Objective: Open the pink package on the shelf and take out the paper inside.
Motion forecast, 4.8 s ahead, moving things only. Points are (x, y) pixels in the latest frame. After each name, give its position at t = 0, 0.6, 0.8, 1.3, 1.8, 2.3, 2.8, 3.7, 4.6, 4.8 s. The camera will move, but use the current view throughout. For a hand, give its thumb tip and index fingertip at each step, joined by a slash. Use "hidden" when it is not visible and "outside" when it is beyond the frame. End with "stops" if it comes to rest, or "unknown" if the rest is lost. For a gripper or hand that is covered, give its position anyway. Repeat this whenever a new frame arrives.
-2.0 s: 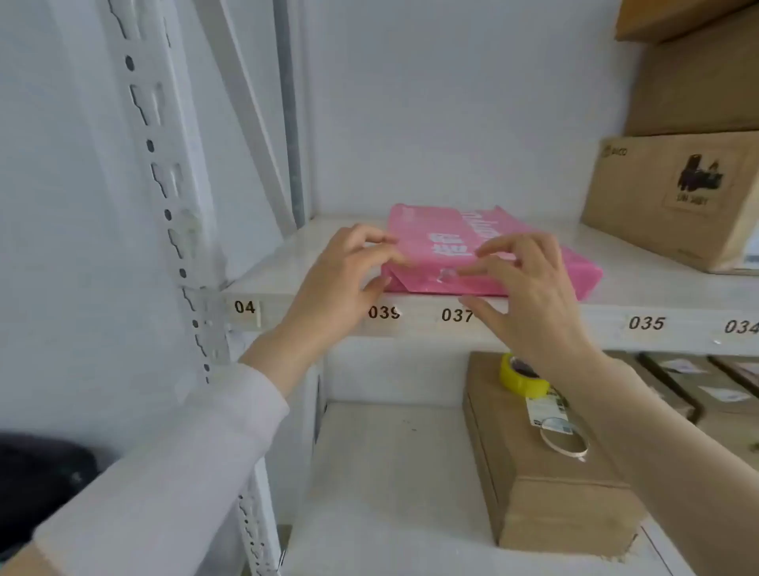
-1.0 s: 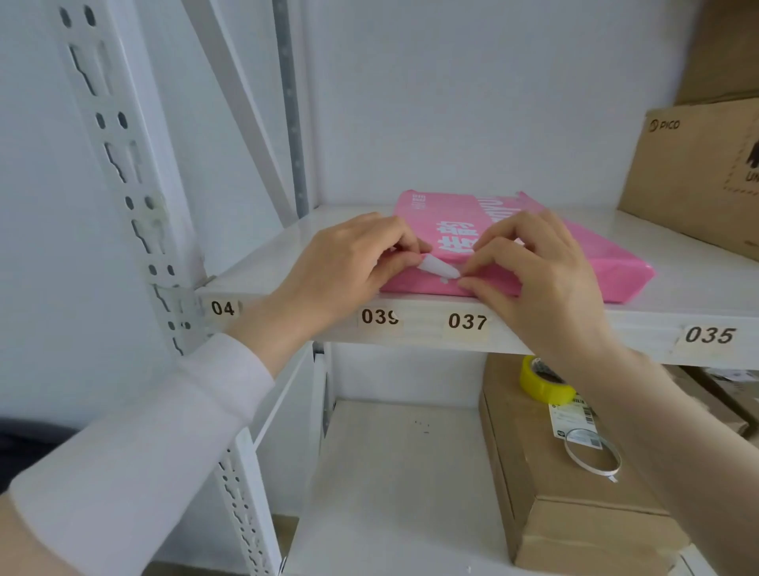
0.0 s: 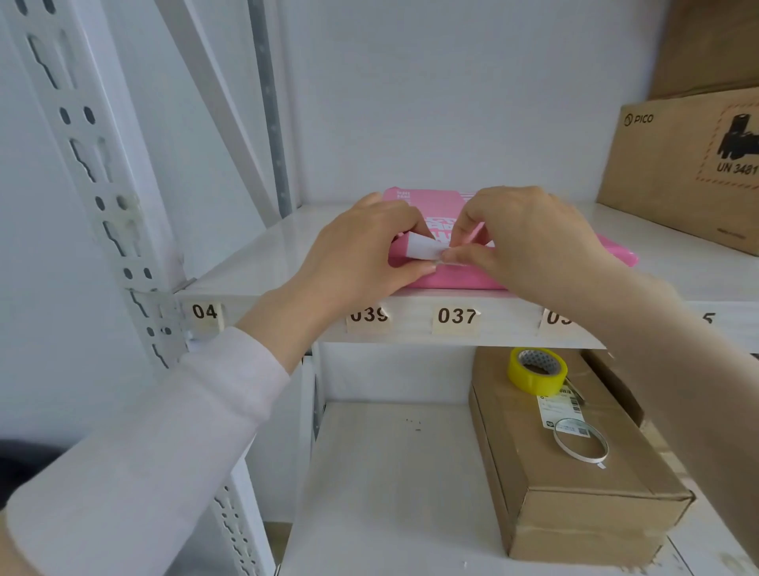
pink paper package: (457, 223) (473, 230) (468, 230) (467, 229) (470, 228) (502, 221) (536, 227) (479, 219) (488, 206) (490, 209)
left hand: (438, 259)/(428, 243) (440, 266)/(441, 250) (452, 277)/(445, 258) (452, 250)/(438, 248) (456, 244)/(440, 239) (507, 272)/(498, 239) (525, 234)/(513, 229) (579, 274)/(569, 251) (604, 273)/(565, 274) (600, 272)/(575, 266)
right hand: (432, 238)/(448, 235) (475, 260)/(487, 260) (475, 246)/(483, 235) (477, 235)/(484, 224) (481, 245)/(493, 236) (514, 248)/(526, 241) (581, 241)/(586, 241) (599, 248)/(610, 250) (649, 241)/(641, 247) (645, 237)/(633, 240)

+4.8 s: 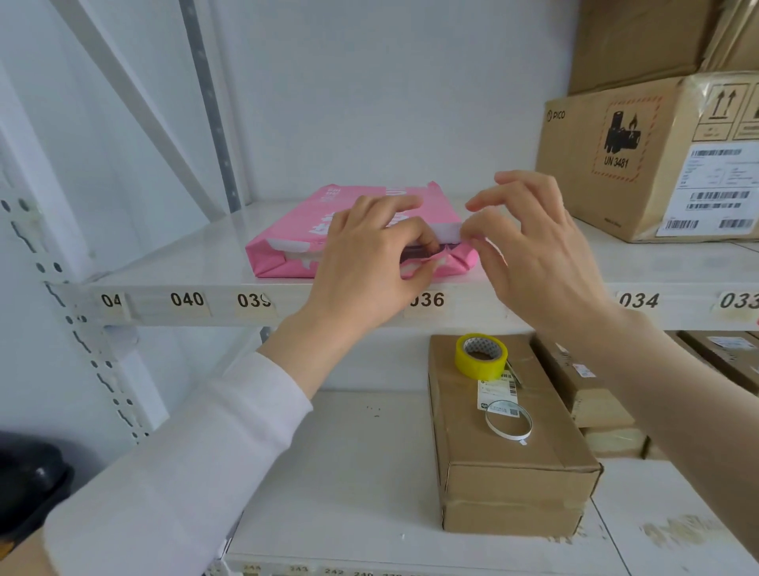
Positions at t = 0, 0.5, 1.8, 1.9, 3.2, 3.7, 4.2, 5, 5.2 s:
pink paper package: (350, 204) (356, 207) (393, 224) (395, 224) (371, 218) (357, 206) (358, 202) (360, 218) (360, 218)
stack of white paper: hidden hidden hidden hidden (353, 248) (363, 249) (357, 243) (348, 266) (324, 279)
left hand: (443, 258)/(430, 254) (440, 264)/(436, 262) (262, 249)/(247, 251) (259, 251)/(246, 252) (301, 232)/(316, 233) (322, 225)/(315, 233) (316, 213)/(313, 230) (285, 267)/(286, 277) (217, 252)/(227, 263)
right hand: (483, 227)/(476, 230) (472, 247)/(484, 249) (308, 254)/(312, 264) (309, 254)/(315, 265) (390, 257)/(399, 270) (422, 264)/(415, 257) (427, 264)/(415, 260) (388, 256)/(400, 278) (383, 283)/(395, 299)

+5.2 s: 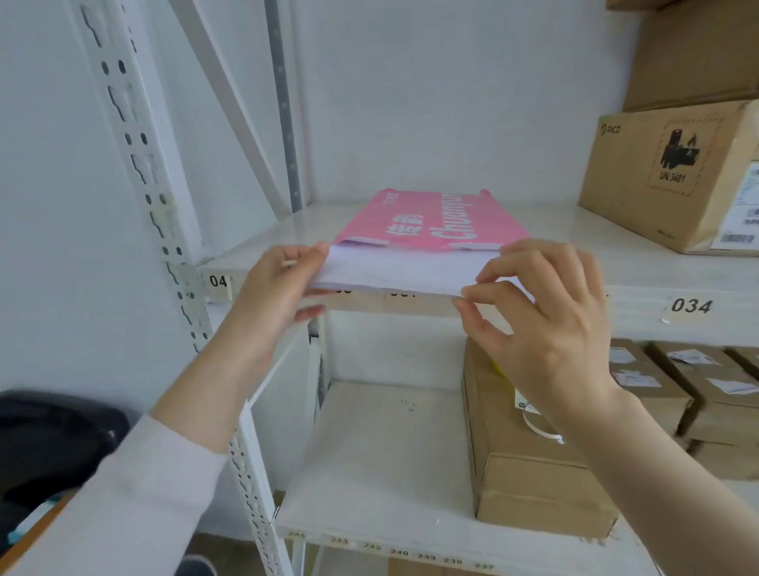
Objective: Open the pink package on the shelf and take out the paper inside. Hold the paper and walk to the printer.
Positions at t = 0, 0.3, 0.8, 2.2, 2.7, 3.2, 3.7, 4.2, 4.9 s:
stack of white paper: (413, 270) (424, 287) (436, 315) outside hidden hidden hidden hidden hidden
left hand: (327, 243)/(333, 253) (374, 267)/(382, 274) (374, 314)/(384, 311) outside unknown
right hand: (469, 274)/(477, 288) (458, 317)/(468, 319) (508, 321)/(495, 316) unknown

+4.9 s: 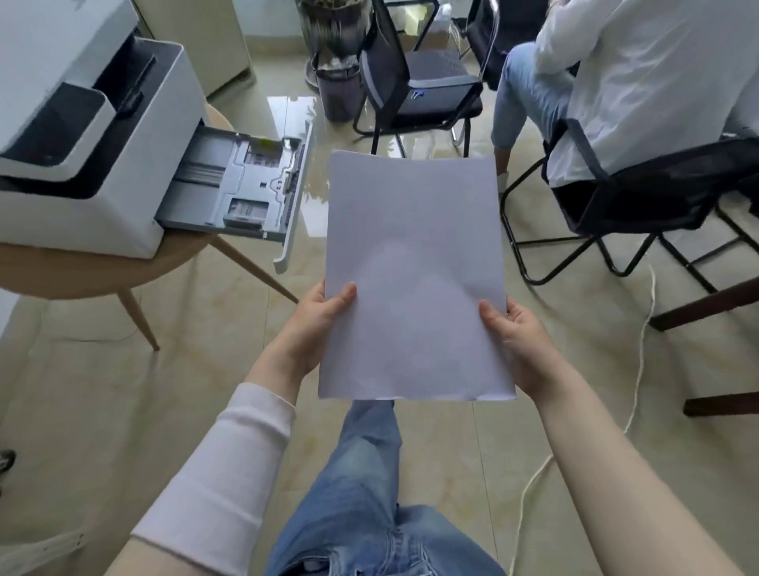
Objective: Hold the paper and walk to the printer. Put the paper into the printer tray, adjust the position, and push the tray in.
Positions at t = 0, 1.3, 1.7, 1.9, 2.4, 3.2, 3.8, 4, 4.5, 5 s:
stack of white paper: (415, 276) (347, 101) (291, 139) (281, 157) (258, 172) (239, 177) stops
left hand: (355, 286)/(363, 276) (321, 115)/(321, 116) (273, 163)/(271, 166) (268, 179)/(267, 188) (244, 185)/(246, 204) (240, 198)/(243, 208) (258, 217)/(262, 212) (257, 213)/(253, 228) (271, 200)/(296, 253) (293, 189)/(303, 192)
right hand: (474, 301)/(464, 293) (387, 87)/(377, 91) (311, 108)/(308, 111) (293, 122)/(290, 128) (273, 142)/(275, 150) (274, 147)/(265, 151) (274, 152)/(264, 157) (270, 156)/(261, 149) (286, 164)/(311, 131) (291, 194)/(304, 186)

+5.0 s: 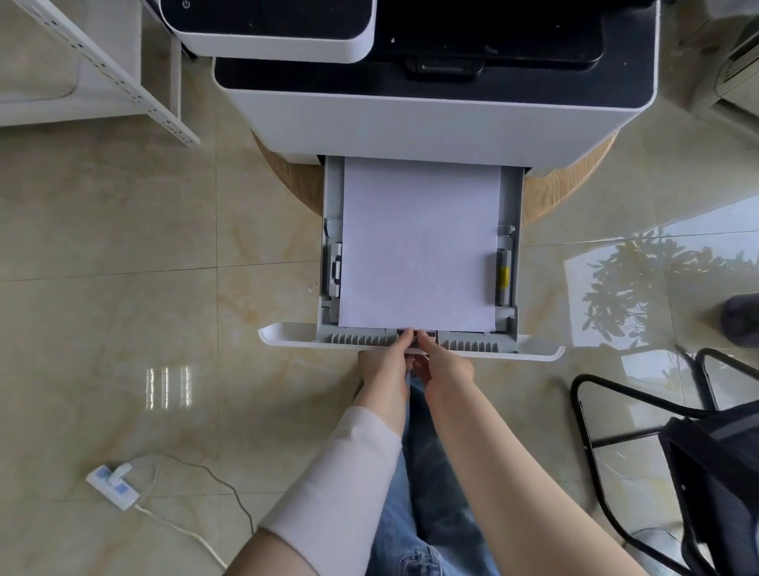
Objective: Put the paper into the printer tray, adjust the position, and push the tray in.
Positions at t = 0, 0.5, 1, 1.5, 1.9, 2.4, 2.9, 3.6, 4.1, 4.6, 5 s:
left hand: (419, 331)/(410, 350) (409, 316)/(404, 340) (372, 305)/(372, 326) (372, 318)/(310, 280) (355, 297)/(324, 287) (359, 289)/(324, 275) (353, 255)/(326, 254) (337, 277)/(329, 255) (337, 275)/(331, 256) (337, 274)/(330, 256) (352, 287)/(305, 255)
right hand: (406, 332)/(416, 353) (410, 333)/(414, 348) (442, 314)/(444, 345) (476, 315)/(524, 295) (470, 313)/(510, 297) (474, 301)/(509, 293) (478, 271)/(500, 280) (508, 274)/(511, 264) (506, 281)/(506, 270) (506, 280)/(507, 269) (498, 295)/(533, 271)

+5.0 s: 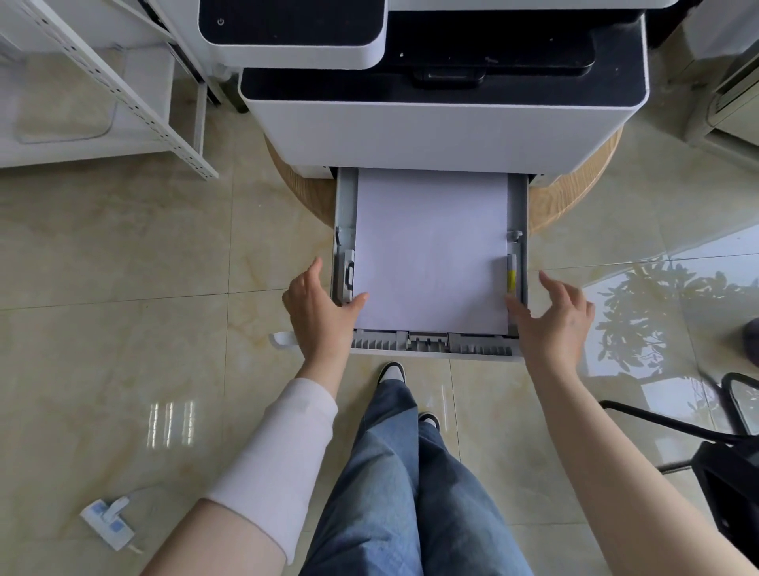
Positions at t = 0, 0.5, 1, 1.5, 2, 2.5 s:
gray printer paper tray: (428, 346) (428, 344) (428, 345) (428, 279) (432, 195) (427, 188)
left hand: (363, 291)/(317, 260) (377, 312)/(322, 283) (365, 354)/(325, 308) (372, 281)/(309, 229) (365, 199)/(277, 152) (335, 185)/(290, 148)
right hand: (509, 296)/(543, 274) (492, 315)/(525, 298) (492, 356)/(534, 328) (495, 283)/(558, 249) (499, 201)/(609, 162) (506, 196)/(553, 167)

